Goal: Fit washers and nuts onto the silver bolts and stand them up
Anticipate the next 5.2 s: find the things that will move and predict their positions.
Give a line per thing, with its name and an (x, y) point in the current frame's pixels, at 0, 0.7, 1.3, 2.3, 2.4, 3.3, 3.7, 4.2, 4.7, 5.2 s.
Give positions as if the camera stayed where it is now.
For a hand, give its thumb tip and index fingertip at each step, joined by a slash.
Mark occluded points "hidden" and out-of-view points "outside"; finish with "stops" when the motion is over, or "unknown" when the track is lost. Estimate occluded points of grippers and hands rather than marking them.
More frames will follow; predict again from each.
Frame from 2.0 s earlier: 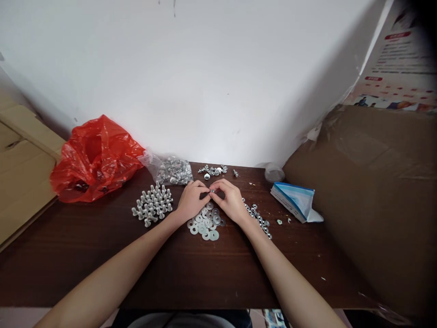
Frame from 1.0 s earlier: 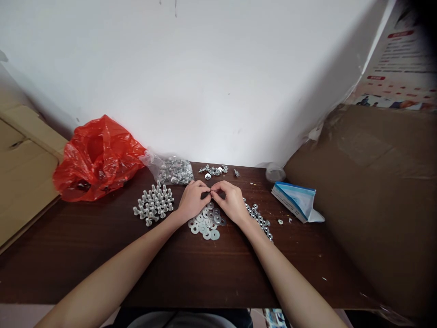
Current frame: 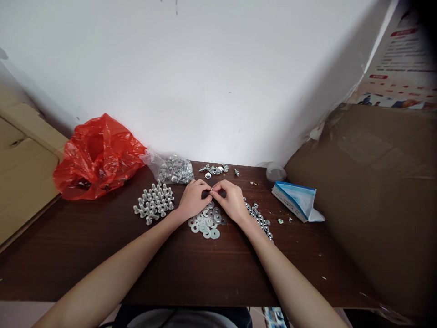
right hand: (213, 191)/(213, 193) (213, 188)/(214, 189) (214, 188)/(214, 189) (213, 189)/(211, 185) (213, 189)/(211, 185) (214, 189)/(210, 186) (213, 188)/(211, 184) (213, 188)/(211, 184) (214, 188)/(209, 185) (214, 187)/(210, 188)

